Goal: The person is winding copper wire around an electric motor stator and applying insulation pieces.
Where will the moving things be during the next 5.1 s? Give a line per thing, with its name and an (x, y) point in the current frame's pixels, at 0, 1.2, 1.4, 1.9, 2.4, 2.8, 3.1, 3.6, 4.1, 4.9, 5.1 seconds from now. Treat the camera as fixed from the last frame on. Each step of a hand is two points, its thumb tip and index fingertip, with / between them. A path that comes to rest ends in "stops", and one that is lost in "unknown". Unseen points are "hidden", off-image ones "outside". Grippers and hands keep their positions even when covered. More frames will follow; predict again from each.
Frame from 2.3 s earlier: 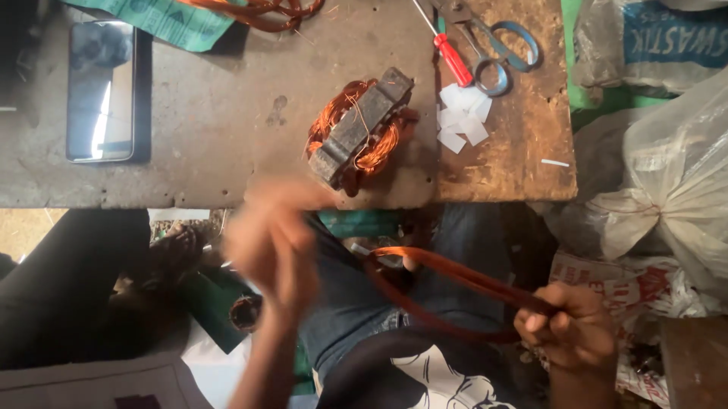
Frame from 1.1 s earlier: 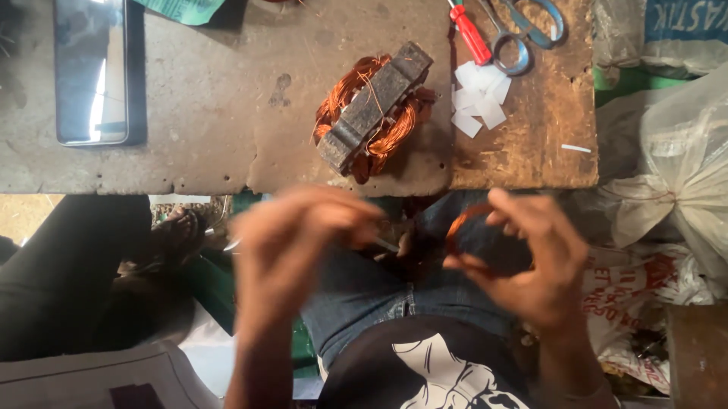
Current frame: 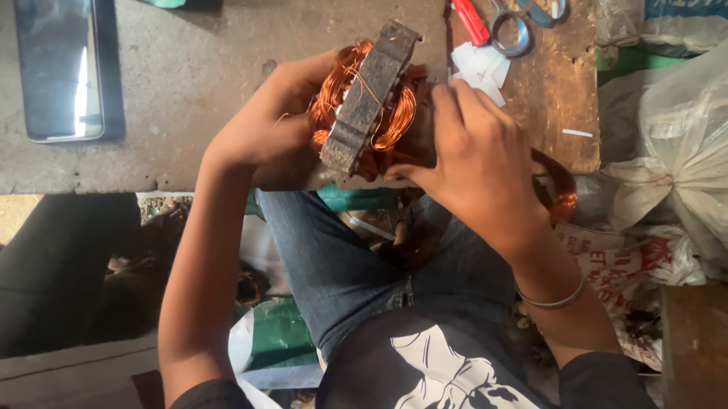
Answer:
motor stator with copper windings: (369, 98) (366, 93) (366, 90) (366, 95) (366, 96) (367, 97) (371, 97) (362, 90) (360, 90) (352, 91) (347, 90)
copper wire coil loop: (421, 165) (418, 153) (424, 182) (412, 174) (411, 171) (406, 169) (405, 167) (400, 165) (414, 178) (419, 177) (421, 171)
left hand: (346, 122)/(374, 77) (350, 100)/(362, 81) (347, 88)/(349, 80) (345, 85)/(345, 62) (348, 97)/(344, 74) (342, 92)/(346, 76) (347, 89)/(354, 66) (350, 94)/(346, 65) (346, 78)/(348, 58) (353, 65)/(346, 49) (333, 52)/(334, 39)
right hand: (392, 175)/(437, 93) (383, 178)/(432, 113) (452, 117)/(450, 112) (449, 113)/(440, 97) (432, 101)/(433, 90) (427, 93)/(436, 90) (413, 95)/(424, 99) (410, 95)/(421, 96) (406, 86)/(428, 91) (413, 72)/(411, 59) (417, 86)/(429, 82)

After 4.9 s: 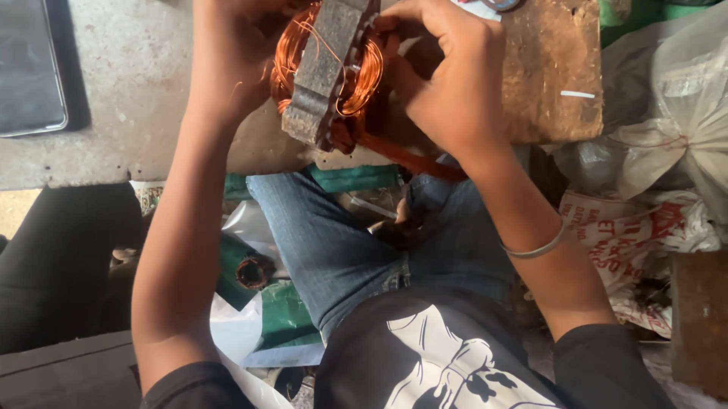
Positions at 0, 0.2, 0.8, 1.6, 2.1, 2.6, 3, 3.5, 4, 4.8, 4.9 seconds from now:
copper wire coil loop: (404, 155) (406, 147) (397, 137) (435, 62) (436, 54) (434, 45) (454, 48) (458, 49) (464, 39) (465, 96) (467, 98)
left hand: (326, 33)/(317, 16) (303, 20)/(302, 5) (310, 35)/(309, 5) (259, 101)/(265, 85) (275, 92)/(290, 88) (305, 83)/(307, 53) (302, 78)/(299, 64) (314, 81)/(320, 47) (317, 73)/(324, 46) (324, 64)/(323, 30) (333, 65)/(335, 26)
right hand: (390, 36)/(386, 21) (397, 52)/(409, 47) (400, 54)/(402, 52) (390, 143)/(394, 103) (401, 114)/(401, 99) (401, 81)/(402, 76) (389, 88)/(393, 79) (380, 89)/(386, 72) (376, 91)/(381, 66) (381, 98)/(383, 96) (384, 106)/(387, 108)

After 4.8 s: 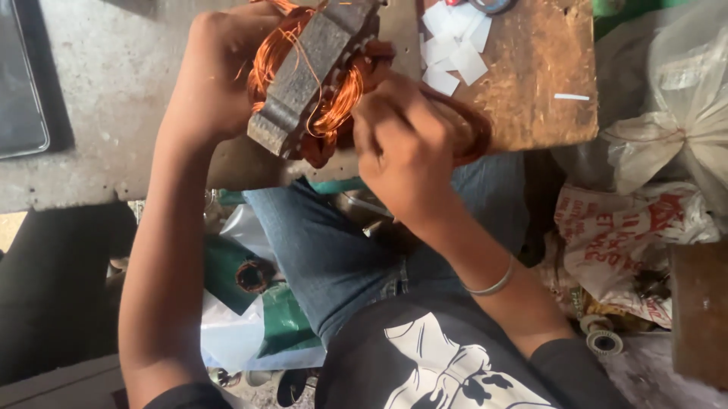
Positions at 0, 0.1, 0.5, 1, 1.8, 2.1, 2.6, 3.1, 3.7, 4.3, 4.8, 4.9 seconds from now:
motor stator with copper windings: (312, 77) (317, 74) (325, 80) (322, 79) (322, 72) (323, 76) (320, 68) (327, 72) (327, 72) (327, 72) (336, 73) (340, 75)
copper wire coil loop: (449, 105) (451, 107) (454, 107) (442, 101) (439, 95) (441, 98) (439, 89) (442, 101) stops
white insulation paper piece: hidden hidden hidden hidden hidden hidden hidden (484, 109) (431, 222) (404, 162) hidden hidden
left hand: (305, 77)/(301, 43) (312, 78)/(312, 39) (317, 68)/(297, 64) (317, 58)/(303, 62) (320, 63)/(305, 48) (314, 69)/(298, 58) (280, 66)/(278, 48) (236, 177)/(226, 173) (420, 232)/(420, 216) (294, 172)/(294, 172) (321, 62)/(317, 38) (326, 65)/(324, 38)
right hand: (364, 110)/(366, 108) (367, 117)/(371, 120) (373, 125)/(371, 115) (379, 141)/(362, 116) (380, 137)/(368, 112) (382, 141)/(363, 111) (501, 140)/(496, 117) (514, 145)/(496, 121) (444, 227)/(443, 218) (404, 169)/(415, 155) (386, 122)/(390, 120) (393, 125)/(397, 118)

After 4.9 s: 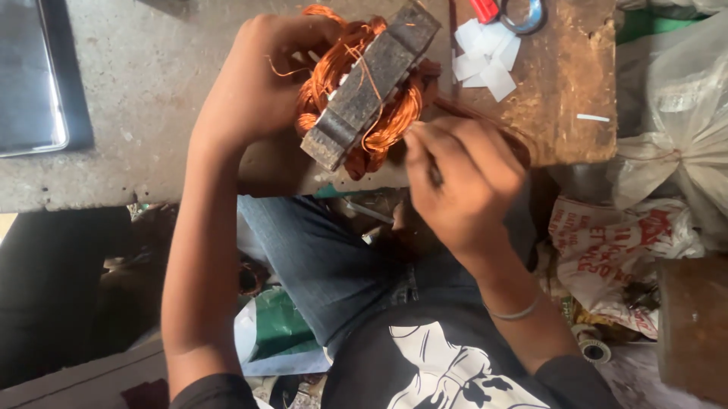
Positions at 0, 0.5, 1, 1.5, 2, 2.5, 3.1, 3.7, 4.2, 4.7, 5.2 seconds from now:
motor stator with copper windings: (371, 85) (377, 88) (376, 89) (371, 87) (373, 90) (359, 91) (362, 78) (368, 86) (345, 88) (358, 92) (377, 86)
copper wire coil loop: (472, 115) (472, 115) (472, 115) (472, 115) (472, 115) (472, 115) (472, 115) (472, 115) (472, 115) (383, 204) (411, 191)
left hand: (351, 74)/(350, 48) (367, 79)/(362, 45) (368, 84)/(365, 60) (360, 85)/(367, 75) (356, 86)/(357, 75) (354, 89)/(355, 78) (354, 82)/(361, 59) (369, 88)/(378, 70) (282, 114)/(276, 70) (377, 70)/(342, 85) (381, 42)/(350, 72)
right hand: (415, 136)/(420, 130) (412, 136)/(419, 128) (410, 133)/(419, 135) (408, 127)/(417, 127) (412, 132)/(416, 128) (410, 126)/(412, 125) (402, 105)/(405, 87) (413, 148)/(403, 124) (451, 157)/(464, 121) (523, 103)/(525, 75) (497, 140)/(508, 99)

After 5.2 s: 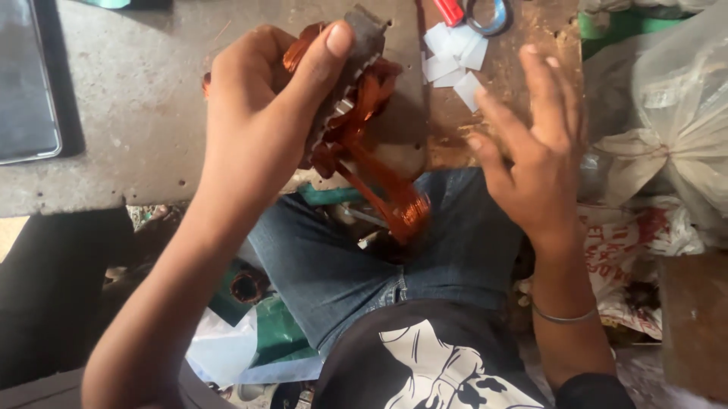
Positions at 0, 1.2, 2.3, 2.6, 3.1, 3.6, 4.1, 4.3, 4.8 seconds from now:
motor stator with copper windings: (347, 85) (318, 85) stops
copper wire coil loop: (381, 187) (356, 188) stops
blue-handled scissors: (487, 15) outside (476, 240) (478, 244) (459, 239) (596, 51) (554, 14) stops
white insulation paper piece: (469, 91) (414, 176) (440, 178) (436, 177) (422, 171) (447, 232) (426, 250) (413, 257) (389, 232)
left hand: (340, 41)/(319, 72) (411, 174)/(421, 168) (447, 179)/(450, 182) (448, 175)/(450, 185) (438, 169)/(439, 178) (436, 236)/(436, 214) (416, 255)/(414, 241) (414, 265)/(408, 246) (384, 241)/(385, 230)
right hand: (477, 135)/(485, 93) (545, 15)/outside (499, 250)/(457, 279) (500, 249)/(458, 280) (433, 322)/(474, 241) (572, 97)/(592, 45) (451, 253)/(448, 238) (438, 251)/(439, 245) (407, 235)/(408, 221)

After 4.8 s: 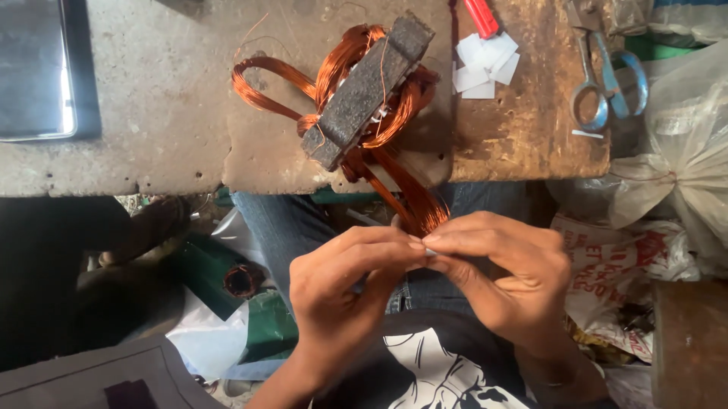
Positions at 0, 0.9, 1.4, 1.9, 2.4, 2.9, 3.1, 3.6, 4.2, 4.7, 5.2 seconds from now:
white insulation paper piece: (429, 250) (392, 173) (394, 159) (392, 159) (388, 157) (386, 153) (382, 154) (420, 141) hidden hidden hidden
left hand: (409, 254)/(413, 244) (315, 85)/(330, 72) (328, 95)/(347, 74) (318, 97)/(339, 75) (313, 92)/(336, 77) (328, 91)/(348, 59) (314, 96)/(333, 80) (312, 97)/(324, 85) (314, 104)/(339, 85) (317, 102)/(336, 85) (311, 101)/(336, 88)
right hand: (432, 250)/(434, 236) (401, 172)/(406, 162) (402, 164)/(407, 155) (400, 164)/(407, 155) (396, 157)/(402, 147) (395, 154)/(402, 149) (397, 157)/(402, 151) (423, 144)/(432, 135) (397, 156)/(397, 146) (396, 166)/(422, 170) (392, 160)/(407, 163)

